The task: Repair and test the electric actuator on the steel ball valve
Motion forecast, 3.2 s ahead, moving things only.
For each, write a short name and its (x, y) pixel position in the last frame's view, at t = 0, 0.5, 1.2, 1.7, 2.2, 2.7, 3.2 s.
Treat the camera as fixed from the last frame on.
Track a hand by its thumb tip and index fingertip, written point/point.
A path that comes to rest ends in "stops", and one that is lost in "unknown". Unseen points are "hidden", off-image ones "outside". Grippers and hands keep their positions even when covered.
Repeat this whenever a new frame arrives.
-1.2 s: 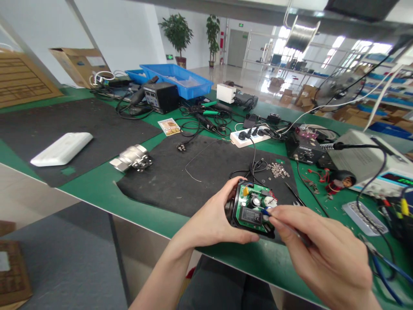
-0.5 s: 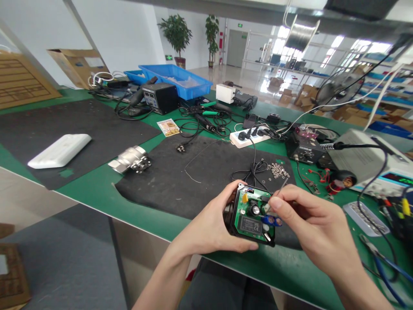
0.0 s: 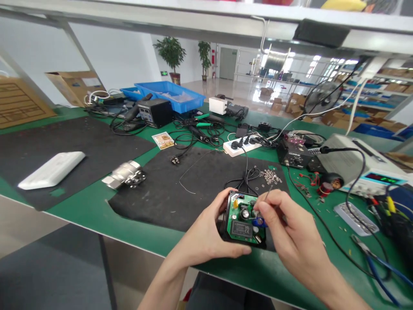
electric actuator on steel ball valve: (244, 221) (239, 200) (231, 195) (245, 186) (250, 191) (251, 194) (251, 190)
thin metal hex key: (268, 194) (285, 186) (286, 195) stops
left hand: (250, 253)/(239, 191) (253, 212)/(224, 184) (237, 205)/(217, 187) (237, 182)/(236, 177) (232, 168)/(232, 168) (231, 158)/(230, 155) (237, 147)/(234, 143)
right hand: (265, 209)/(264, 214) (293, 194)/(293, 194) (251, 217)/(260, 183) (256, 178)/(252, 172) (259, 181)/(256, 174) (259, 182)/(252, 176) (259, 178)/(252, 176)

